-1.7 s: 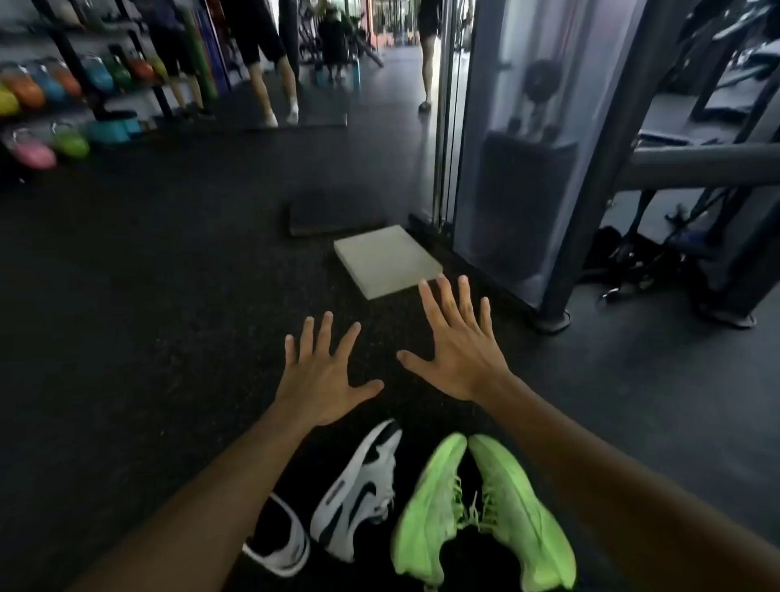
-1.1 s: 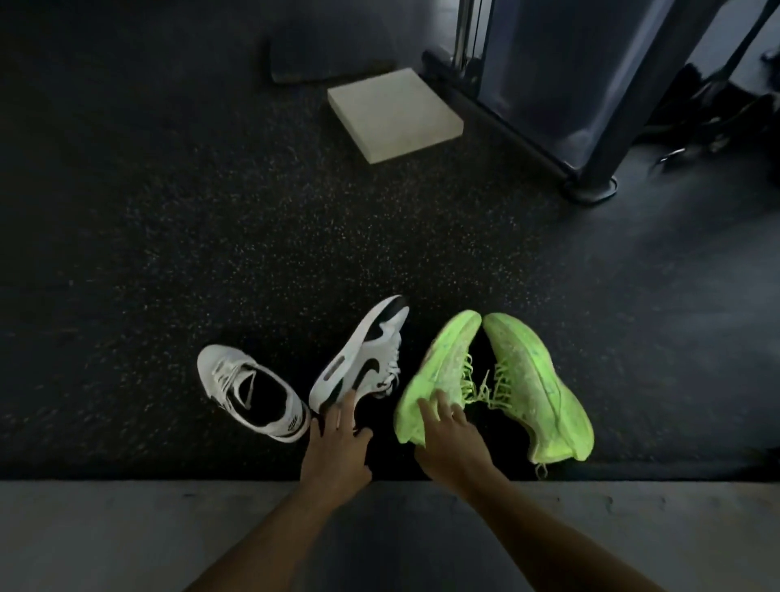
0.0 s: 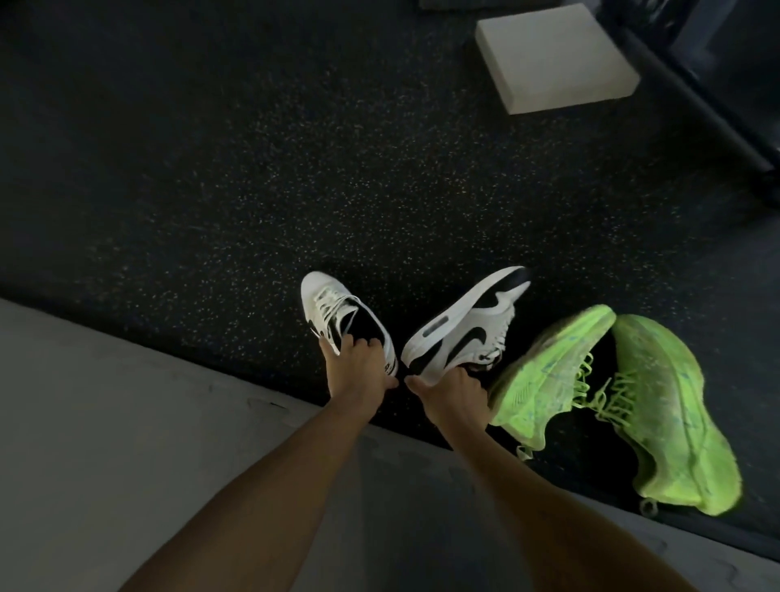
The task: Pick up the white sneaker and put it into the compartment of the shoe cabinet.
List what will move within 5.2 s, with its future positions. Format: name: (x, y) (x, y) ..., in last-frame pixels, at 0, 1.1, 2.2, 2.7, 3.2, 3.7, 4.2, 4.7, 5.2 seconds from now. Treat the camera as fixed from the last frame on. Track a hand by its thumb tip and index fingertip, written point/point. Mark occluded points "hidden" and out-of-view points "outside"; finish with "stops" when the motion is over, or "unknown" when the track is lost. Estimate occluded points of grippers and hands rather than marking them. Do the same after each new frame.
white sneaker with black trim: (345, 321) (321, 333) outside hidden hidden hidden hidden hidden hidden
white sneaker with black trim: (467, 327) (439, 308) outside hidden hidden hidden hidden hidden hidden
left hand: (398, 375)/(372, 352) (347, 395)/(356, 384) (393, 191)/(410, 147) unknown
right hand: (408, 375)/(444, 386) (472, 365)/(471, 340) (515, 202)/(511, 170) unknown

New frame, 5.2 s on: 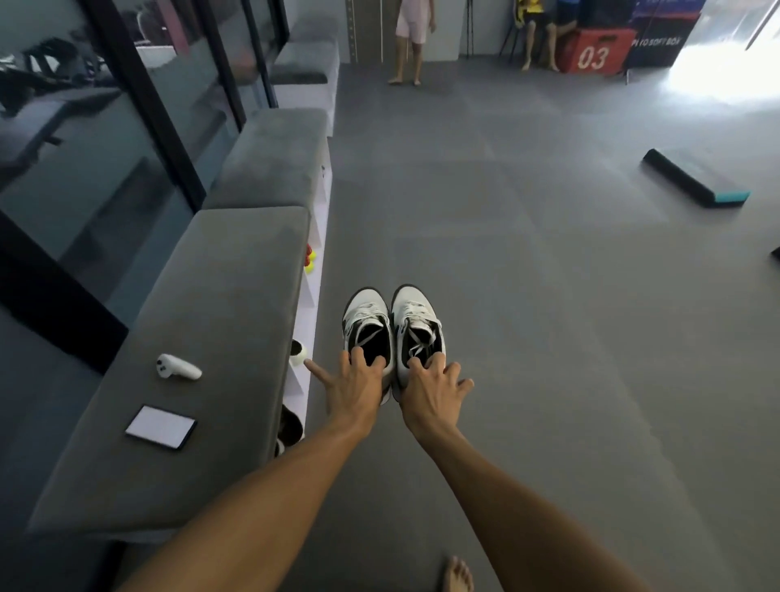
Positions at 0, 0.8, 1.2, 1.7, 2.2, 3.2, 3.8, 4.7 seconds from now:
white sneaker with black trim: (368, 332) (419, 177) (422, 132) (412, 95) (408, 68) (408, 36) (407, 27) (397, 6)
white sneaker with black trim: (418, 331) (451, 174) (448, 130) (434, 92) (427, 66) (424, 36) (420, 25) (408, 7)
left hand: (359, 381)/(376, 365) (416, 208)/(424, 199) (422, 156)/(427, 148) (413, 116)/(417, 110) (408, 86)/(411, 80) (408, 48)/(410, 46) (409, 36)/(409, 34) (399, 15)/(399, 13)
right hand: (411, 378)/(415, 367) (448, 206)/(450, 200) (447, 154)/(448, 149) (433, 114)/(435, 110) (428, 85)/(427, 81) (422, 50)/(422, 46) (419, 35)/(420, 33) (407, 16)/(408, 14)

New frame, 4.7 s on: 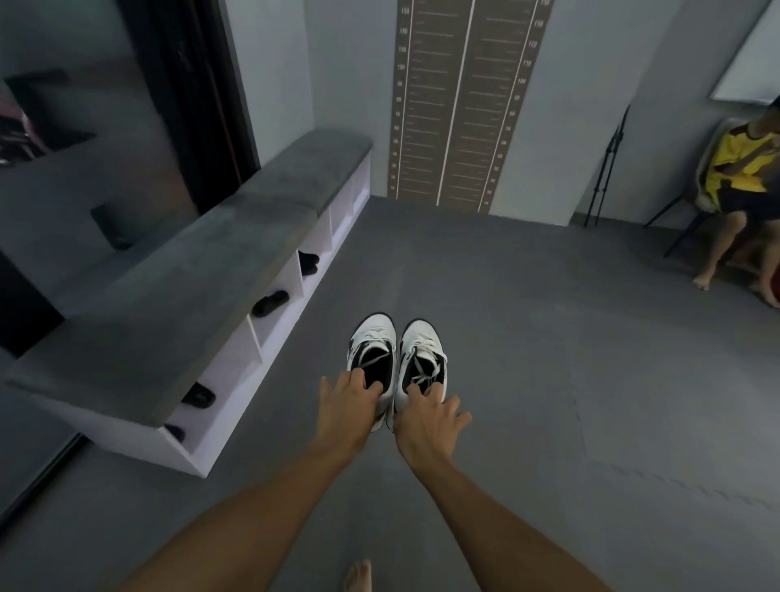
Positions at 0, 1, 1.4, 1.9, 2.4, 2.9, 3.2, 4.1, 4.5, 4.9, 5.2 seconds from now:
white sneaker with black trim: (372, 358) (421, 179) (418, 153) (423, 127) (415, 109) (398, 126) (382, 149) (346, 217) (330, 226) (323, 229) (319, 228)
white sneaker with black trim: (422, 363) (445, 189) (438, 162) (439, 136) (430, 115) (409, 129) (390, 149) (350, 213) (336, 221) (329, 223) (324, 223)
left hand: (365, 406)/(371, 393) (416, 210)/(418, 204) (414, 180)/(417, 174) (420, 147)/(421, 144) (414, 129)/(415, 125) (403, 144)/(401, 140) (390, 163)/(387, 160) (357, 227)/(351, 224) (339, 234)/(335, 232) (332, 236)/(329, 235) (327, 235)/(323, 233)
right hand: (405, 414)/(412, 404) (437, 211)/(439, 208) (432, 179)/(433, 177) (436, 148)/(435, 147) (429, 128)/(428, 126) (412, 141)/(411, 139) (398, 162)/(395, 158) (360, 223)/(356, 220) (344, 232)/(341, 228) (338, 232)/(333, 230) (333, 231)/(327, 228)

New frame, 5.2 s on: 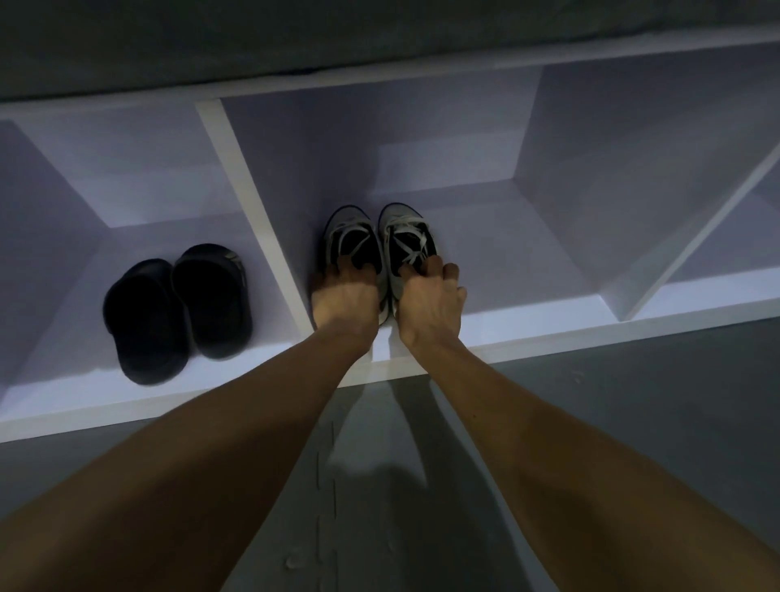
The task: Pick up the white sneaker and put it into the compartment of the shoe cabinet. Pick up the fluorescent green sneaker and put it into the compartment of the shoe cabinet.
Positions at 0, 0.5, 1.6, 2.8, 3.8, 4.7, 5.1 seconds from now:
white sneaker with black trim: (352, 249) (327, 197) hidden hidden hidden hidden hidden
white sneaker with black trim: (407, 247) (393, 189) hidden hidden hidden hidden hidden
left hand: (359, 299)/(359, 277) (380, 297)/(376, 227) unknown
right hand: (416, 303)/(407, 275) (366, 265)/(380, 190) unknown

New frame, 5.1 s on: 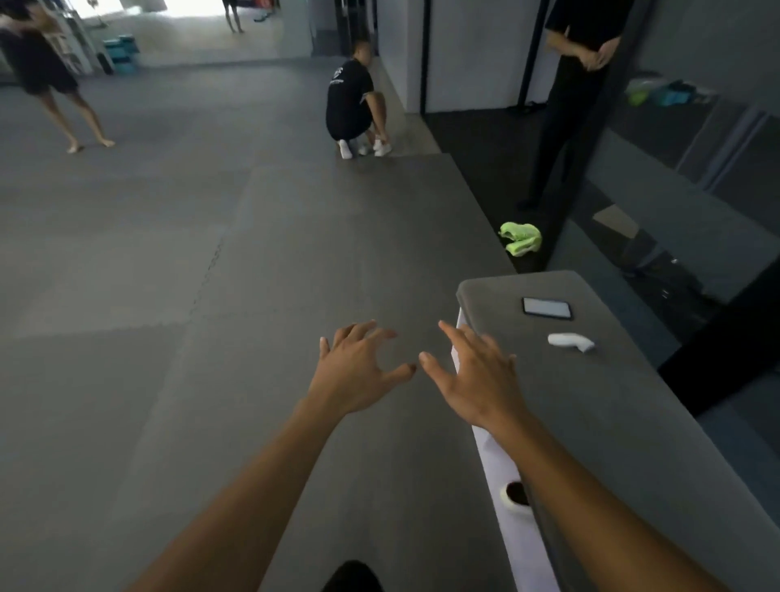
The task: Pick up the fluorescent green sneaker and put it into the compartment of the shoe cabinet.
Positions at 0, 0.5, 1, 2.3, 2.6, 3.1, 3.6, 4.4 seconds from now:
fluorescent green sneaker: (524, 247) (524, 247) (524, 247) (524, 247) (524, 247) (524, 247) (524, 247) (533, 231)
left hand: (412, 358)/(394, 324) (422, 195)/(418, 186) (445, 154)/(445, 146) (534, 107)/(539, 105) (534, 143)/(538, 137) (515, 224)/(520, 219) (503, 234)/(503, 234) (511, 229)/(516, 226)
right hand: (424, 348)/(442, 314) (425, 189)/(441, 183) (454, 146)/(468, 141) (535, 104)/(551, 100) (535, 137)/(550, 132) (516, 218)/(529, 211) (506, 249)/(511, 249) (521, 233)/(525, 231)

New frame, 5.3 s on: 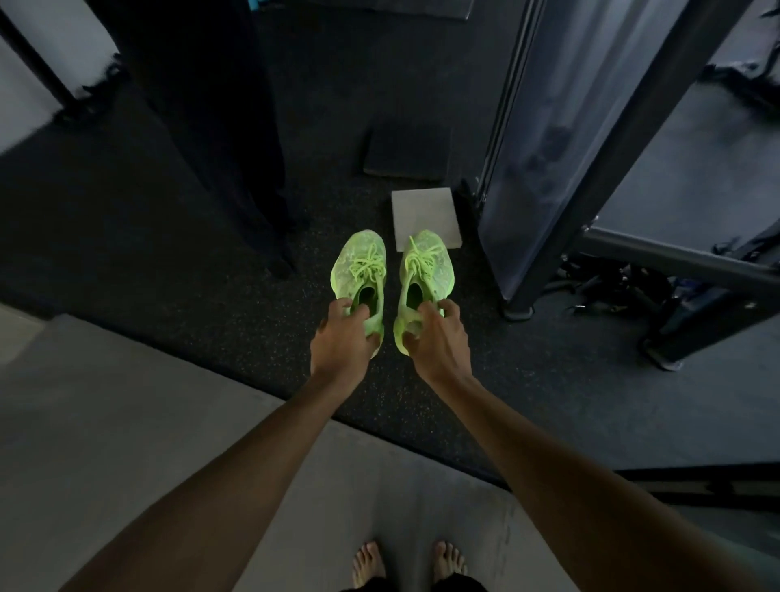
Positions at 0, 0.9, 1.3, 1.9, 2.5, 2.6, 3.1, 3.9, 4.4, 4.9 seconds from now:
fluorescent green sneaker: (424, 283) outside hidden hidden hidden hidden hidden hidden hidden hidden
left hand: (376, 335)/(364, 317) outside unknown
right hand: (407, 336)/(420, 317) outside unknown

